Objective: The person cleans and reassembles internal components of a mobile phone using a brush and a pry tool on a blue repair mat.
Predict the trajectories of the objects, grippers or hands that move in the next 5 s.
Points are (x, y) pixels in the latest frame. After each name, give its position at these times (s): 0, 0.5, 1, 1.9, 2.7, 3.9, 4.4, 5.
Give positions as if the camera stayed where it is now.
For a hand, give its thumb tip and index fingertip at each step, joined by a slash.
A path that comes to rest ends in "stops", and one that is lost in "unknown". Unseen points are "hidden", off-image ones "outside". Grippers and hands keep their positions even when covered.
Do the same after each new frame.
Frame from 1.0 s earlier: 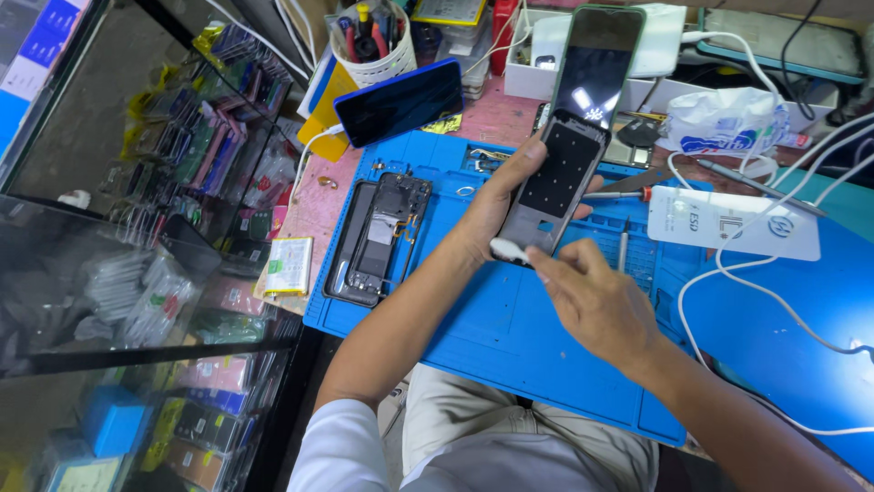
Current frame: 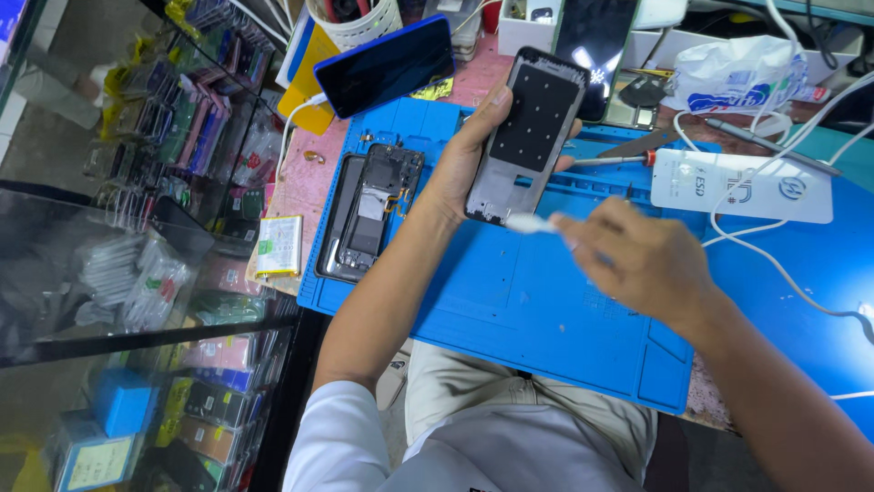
grey phone mid-frame with black dotted panel: (526, 138) (537, 147) (555, 165) (543, 168) (542, 166) (545, 162) (512, 135) (529, 154)
white and red toothbrush: (563, 228) (605, 178) (693, 109) (687, 120) (676, 118) (529, 213) (610, 159) (677, 117)
left hand: (506, 94)/(542, 62) (519, 95)/(572, 75) (543, 104)/(599, 90) (537, 109)/(594, 122) (536, 106)/(595, 123) (525, 100)/(592, 117) (482, 76)/(550, 73) (510, 88)/(574, 92)
right hand: (582, 234)/(568, 212) (627, 176)/(617, 152) (684, 136)/(670, 111) (664, 149)/(653, 121) (664, 157)/(647, 128) (549, 252)/(524, 224) (621, 201)/(605, 180) (641, 164)/(629, 140)

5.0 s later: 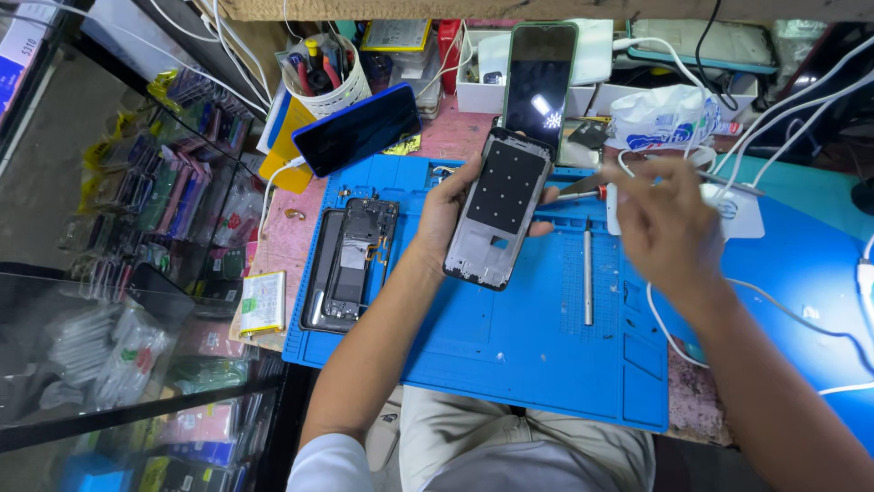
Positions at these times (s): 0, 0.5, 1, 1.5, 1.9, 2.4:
grey phone mid-frame with black dotted panel: (498, 208) (498, 211) (504, 212) (666, 120) (602, 171) (563, 193)
left hand: (475, 153)/(533, 153) (477, 153)/(534, 159) (475, 160)/(532, 162) (502, 164)/(512, 143) (514, 182)/(520, 177) (554, 209)/(540, 156)
right hand: (598, 211)/(585, 192) (592, 207)/(598, 198) (583, 218)/(585, 204) (662, 155)/(658, 153) (618, 190)/(611, 187) (581, 226)/(570, 204)

